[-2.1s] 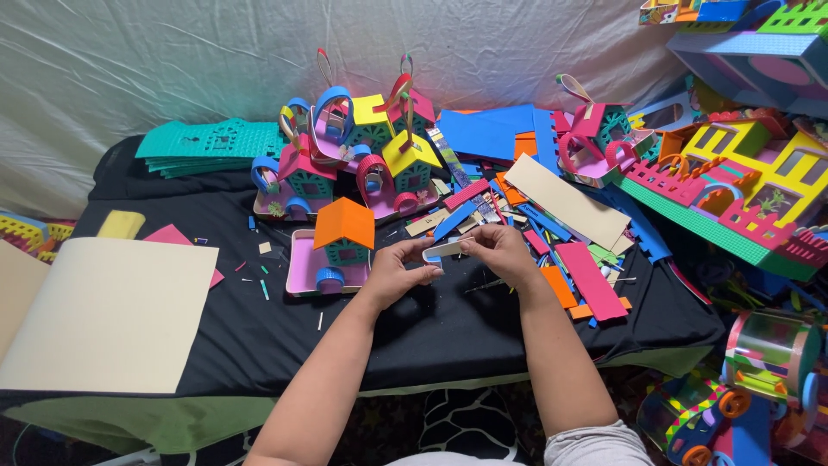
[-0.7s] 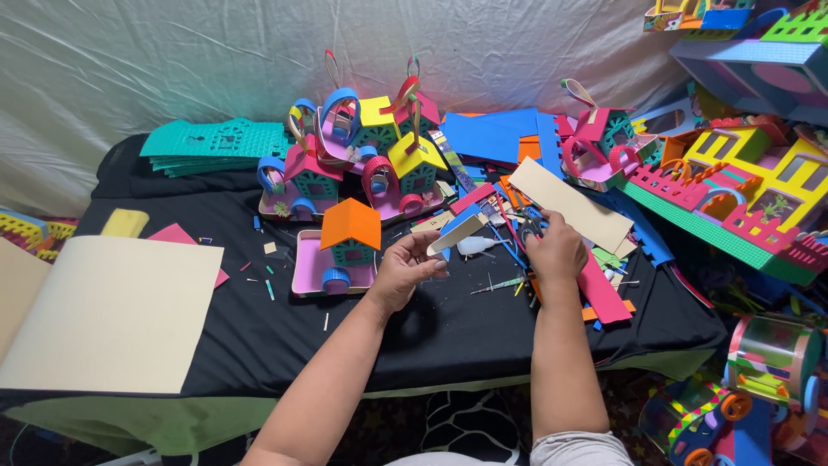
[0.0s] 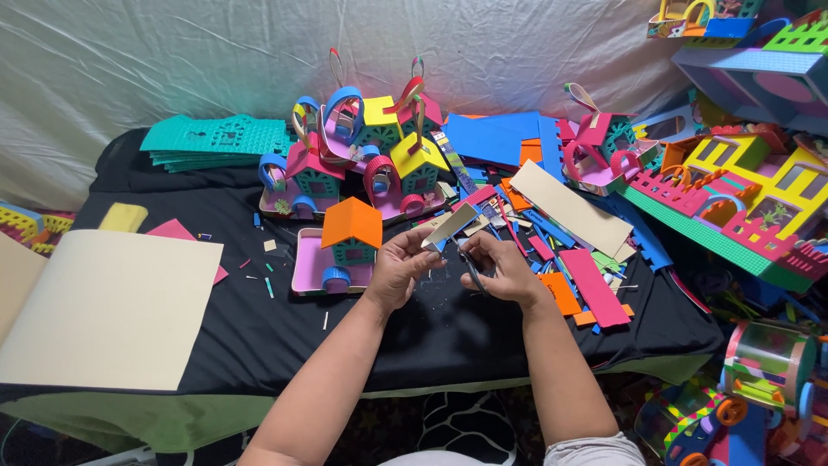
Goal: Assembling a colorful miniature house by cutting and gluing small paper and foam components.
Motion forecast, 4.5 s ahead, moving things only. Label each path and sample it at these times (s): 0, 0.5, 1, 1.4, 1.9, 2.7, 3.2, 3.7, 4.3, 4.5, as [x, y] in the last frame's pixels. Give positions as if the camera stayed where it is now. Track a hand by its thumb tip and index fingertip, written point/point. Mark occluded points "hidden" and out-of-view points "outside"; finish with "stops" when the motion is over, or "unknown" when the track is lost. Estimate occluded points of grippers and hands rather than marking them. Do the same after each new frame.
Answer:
right hand: [458, 283]/[460, 254] [452, 281]/[451, 263] [451, 278]/[453, 266] stops

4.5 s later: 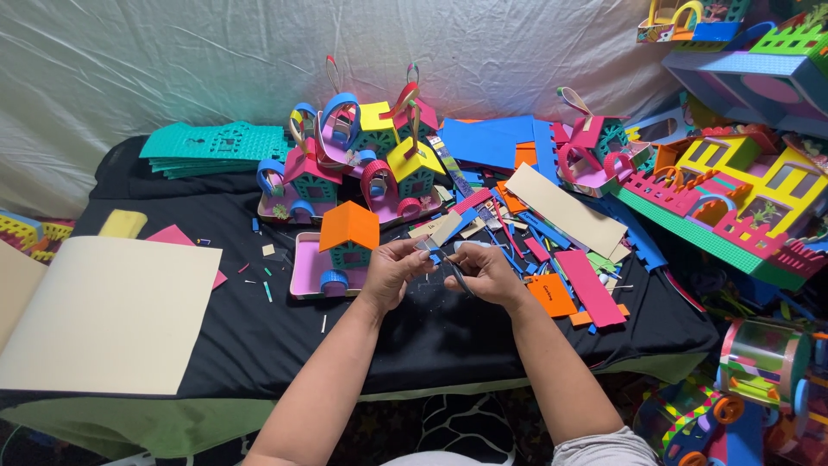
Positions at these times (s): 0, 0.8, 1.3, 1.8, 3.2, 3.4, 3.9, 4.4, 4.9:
scissors with dark and teal handles: [454, 269] [462, 281] [454, 294] stops
small blue and cream foam loop: [430, 249] [433, 255] [445, 273] [442, 254] [442, 253] [442, 254] [447, 261] [428, 293] [437, 263]
flat blue and cream foam strip: [446, 228] [428, 242] [414, 252] stops
left hand: [428, 253]/[426, 235] [439, 276]/[435, 236] [438, 293]/[448, 248] [437, 264]/[437, 243] [439, 259]/[437, 242] [437, 263]/[436, 243] [434, 261]/[440, 240] [413, 242]/[419, 238] [429, 247]/[434, 237]
right hand: [441, 281]/[448, 272] [462, 309]/[459, 277] [445, 270]/[445, 256] [449, 255]/[449, 252] [443, 265]/[438, 245] [446, 263]/[437, 242] [449, 255]/[445, 243] [424, 309]/[427, 282] [448, 261]/[445, 265]

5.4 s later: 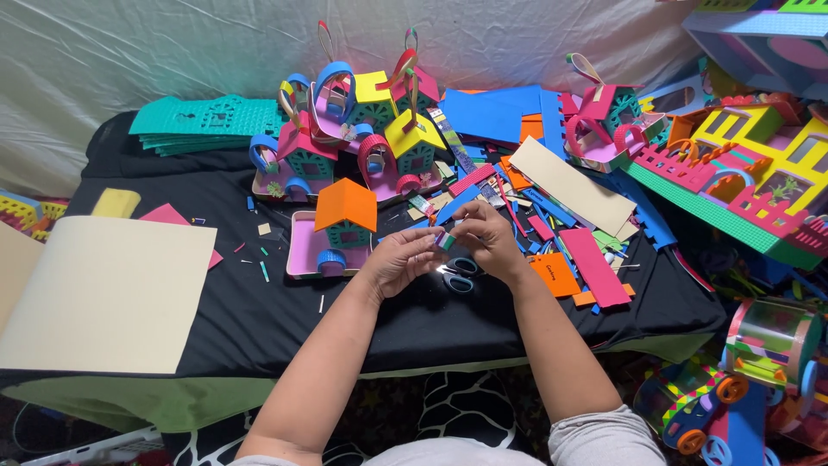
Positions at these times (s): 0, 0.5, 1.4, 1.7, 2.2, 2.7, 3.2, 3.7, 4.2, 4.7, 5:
scissors with dark and teal handles: [452, 273] [452, 273] [452, 273] [452, 273] [452, 273] [450, 273] [454, 262] [458, 258] [469, 235] [455, 244] [450, 246]
small blue and cream foam loop: [445, 241] [441, 244] [435, 235] [439, 237] [445, 240] [429, 224] [419, 219] [419, 218] [424, 217] stops
left hand: [435, 236]/[444, 229] [437, 238]/[443, 232] [447, 250]/[434, 225] [446, 253]/[438, 220] [444, 247]/[445, 227] [422, 219]/[433, 220] [413, 214]/[420, 211] stops
right hand: [453, 232]/[448, 239] [446, 235]/[438, 238] [437, 242]/[442, 242] [440, 244]/[443, 246] [444, 244]/[446, 237] [457, 287]/[456, 263] [472, 277]/[461, 251] [481, 267]/[464, 240] [475, 242]/[465, 214] [444, 257]/[450, 232] [441, 261]/[447, 238]

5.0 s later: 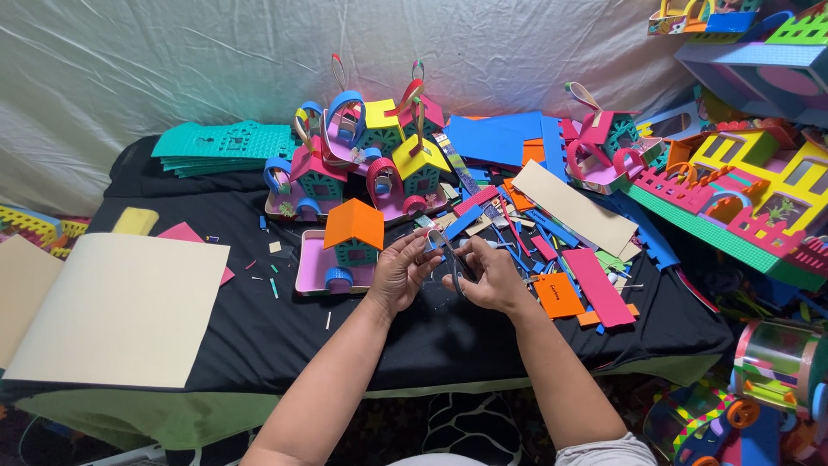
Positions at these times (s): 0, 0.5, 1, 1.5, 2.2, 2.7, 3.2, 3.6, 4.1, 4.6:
small blue and cream foam loop: [436, 239] [438, 241] [439, 242] [438, 244] [437, 248] [435, 250] [437, 252] [437, 253] [432, 259] [430, 260]
left hand: [423, 239]/[428, 228] [425, 241]/[430, 229] [427, 243]/[431, 230] [426, 244]/[431, 230] [425, 245]/[432, 236] [425, 247]/[434, 238] [429, 250]/[434, 238] [428, 249]/[434, 240] [426, 253]/[434, 249] [425, 252]/[429, 254]
right hand: [448, 280]/[453, 258] [448, 281]/[453, 258] [446, 281]/[453, 261] [445, 280]/[451, 266] [446, 282]/[453, 270] stops

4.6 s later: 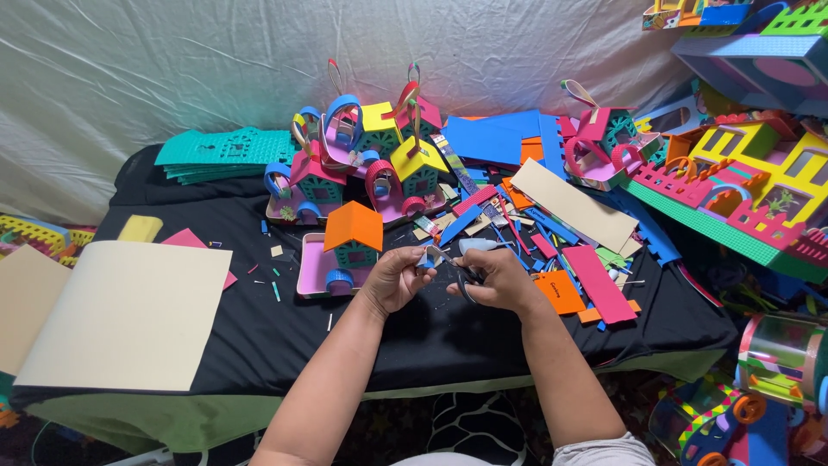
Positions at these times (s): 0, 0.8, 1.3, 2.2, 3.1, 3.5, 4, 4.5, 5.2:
scissors with dark and teal handles: [459, 269] [461, 271] [460, 275] [461, 276] [462, 286] [475, 256] [460, 259] stops
small blue and cream foam loop: [428, 260] [430, 264] [431, 270] [429, 271] [424, 239] [432, 245] [437, 254] stops
left hand: [423, 253]/[428, 254] [424, 256]/[425, 260] [427, 259]/[429, 265] [426, 260]/[432, 264] [412, 239]/[423, 227] [423, 246]/[433, 230] [430, 251]/[439, 235] [434, 255]/[442, 240] [432, 254]/[441, 242]
right hand: [449, 286]/[454, 274] [449, 288]/[455, 276] [447, 292]/[455, 280] [446, 291]/[455, 283] [454, 311]/[460, 282] [466, 264]/[466, 242] [455, 277]/[456, 252] stops

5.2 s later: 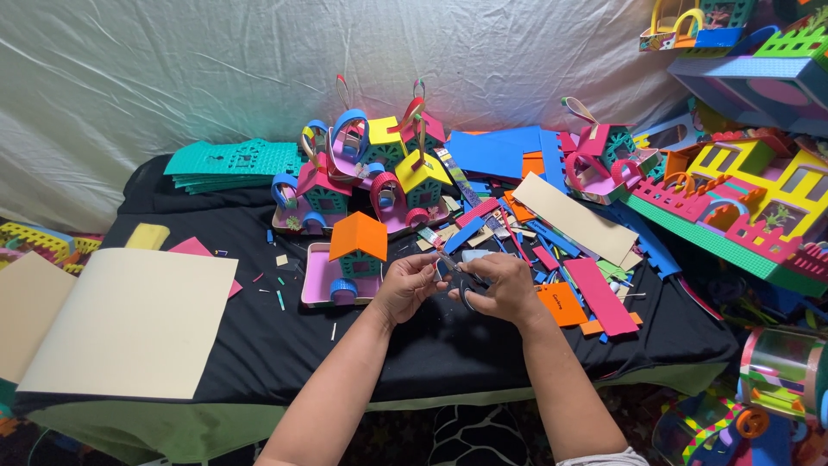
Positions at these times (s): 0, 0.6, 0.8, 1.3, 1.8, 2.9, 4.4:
scissors with dark and teal handles: [459, 274] [462, 276] [475, 271] [462, 302] stops
small blue and cream foam loop: [442, 268] [441, 267] [438, 260] [427, 253] [437, 259] [450, 284] [450, 284]
flat blue and cream foam strip: hidden hidden hidden hidden hidden [413, 263] [416, 230]
left hand: [435, 266]/[444, 254] [434, 265]/[442, 253] [427, 258]/[438, 246] [417, 249]/[430, 243] [426, 253]/[434, 246] [432, 278]/[424, 279] [449, 270]/[444, 264]
right hand: [461, 291]/[459, 269] [462, 287]/[461, 268] [466, 280]/[472, 255] [475, 312]/[463, 300] [446, 254]/[441, 248] [443, 243]/[443, 245] [448, 264]/[447, 257]

